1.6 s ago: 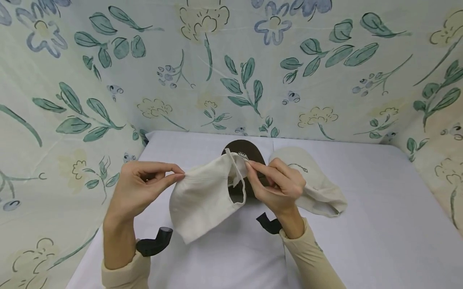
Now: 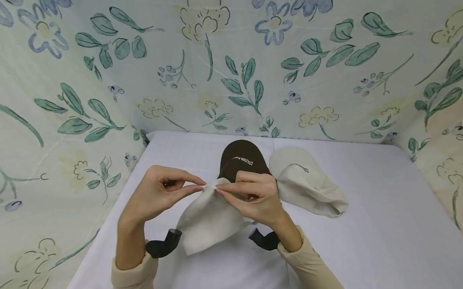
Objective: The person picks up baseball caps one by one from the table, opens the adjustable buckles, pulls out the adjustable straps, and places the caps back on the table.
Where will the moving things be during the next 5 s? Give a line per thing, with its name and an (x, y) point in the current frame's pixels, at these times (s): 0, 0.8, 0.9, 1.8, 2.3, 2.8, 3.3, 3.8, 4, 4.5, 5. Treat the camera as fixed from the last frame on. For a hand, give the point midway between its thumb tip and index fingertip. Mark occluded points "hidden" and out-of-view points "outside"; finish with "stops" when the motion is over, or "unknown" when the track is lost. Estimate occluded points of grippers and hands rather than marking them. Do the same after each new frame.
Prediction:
off-white baseball cap: (211, 217) (222, 217) (222, 218) (217, 212) (218, 219) (219, 230) (218, 234) (225, 217) (225, 213) (225, 211) (221, 208)
left hand: (204, 190) (215, 190) (216, 190) (208, 184) (210, 200) (210, 207) (210, 208) (210, 201) (211, 195) (209, 189) (205, 188)
right hand: (222, 193) (231, 187) (231, 187) (234, 188) (231, 200) (226, 204) (226, 204) (235, 186) (239, 181) (240, 179) (236, 181)

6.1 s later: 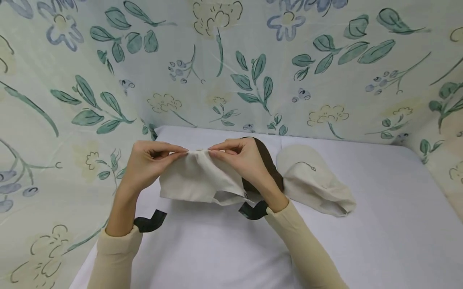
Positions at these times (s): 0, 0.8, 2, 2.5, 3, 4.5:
off-white baseball cap: (200, 177) (190, 171) (189, 170) (192, 169) (194, 166) (194, 166)
left hand: (186, 155) (178, 157) (173, 157) (175, 160) (201, 162) (252, 182)
right hand: (212, 152) (197, 150) (194, 157) (210, 157) (248, 158) (275, 182)

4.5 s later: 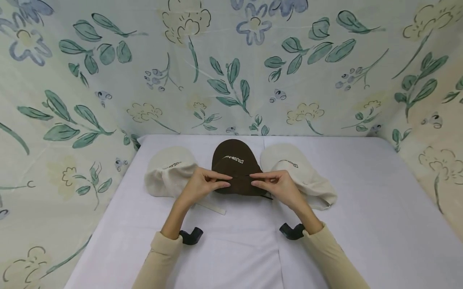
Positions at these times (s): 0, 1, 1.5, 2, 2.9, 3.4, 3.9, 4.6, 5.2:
dark brown baseball cap: (237, 168) (237, 168) (236, 168) (235, 171) (234, 188) (233, 191) (234, 189) (235, 187) (241, 180)
left hand: (234, 183) (234, 183) (233, 182) (234, 181) (231, 172) (231, 174) (231, 170) (234, 168) (240, 174)
right hand: (256, 181) (252, 180) (250, 181) (248, 180) (251, 179) (253, 179) (252, 172) (253, 169) (259, 161)

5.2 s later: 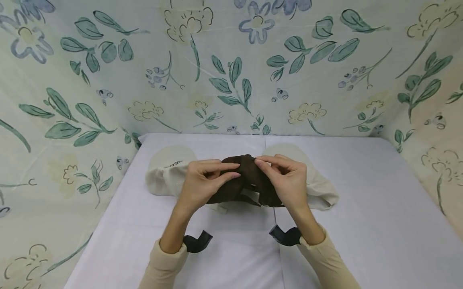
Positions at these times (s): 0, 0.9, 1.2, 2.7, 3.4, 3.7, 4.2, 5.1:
dark brown baseball cap: (243, 180) (244, 179) (245, 178) (241, 179) (241, 179) (244, 176) (244, 167) (243, 167)
left hand: (242, 173) (241, 171) (240, 169) (233, 167) (234, 169) (237, 174) (258, 194) (269, 202)
right hand: (261, 161) (261, 160) (260, 160) (246, 173) (250, 172) (255, 163) (264, 154) (263, 154)

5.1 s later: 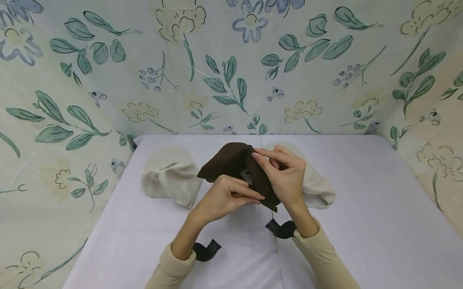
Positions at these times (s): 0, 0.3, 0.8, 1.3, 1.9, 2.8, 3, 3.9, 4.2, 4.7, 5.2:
dark brown baseball cap: (238, 168) (238, 168) (237, 168) (221, 170) (208, 163) (211, 161) (221, 165) (230, 169) (231, 169) (229, 169) (222, 168)
left hand: (265, 202) (266, 203) (264, 203) (253, 189) (232, 178) (233, 169) (235, 169) (240, 165) stops
right hand: (259, 154) (258, 154) (257, 155) (258, 157) (244, 182) (245, 173) (252, 168) (255, 164) (255, 164) (254, 164) (247, 169)

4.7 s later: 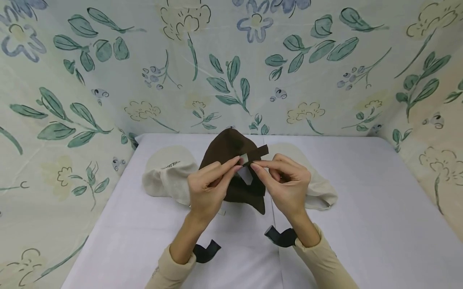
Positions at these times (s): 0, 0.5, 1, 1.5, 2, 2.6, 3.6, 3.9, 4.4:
dark brown baseball cap: (233, 169) (226, 169) (217, 173) (216, 173) (215, 173) (215, 173) (215, 179) (216, 178) (218, 177)
left hand: (242, 165) (240, 165) (238, 166) (237, 168) (237, 170) (236, 171) (212, 162) stops
right hand: (258, 165) (251, 170) (245, 177) (245, 178) (241, 182) (241, 182) (245, 180) (247, 178) (250, 177)

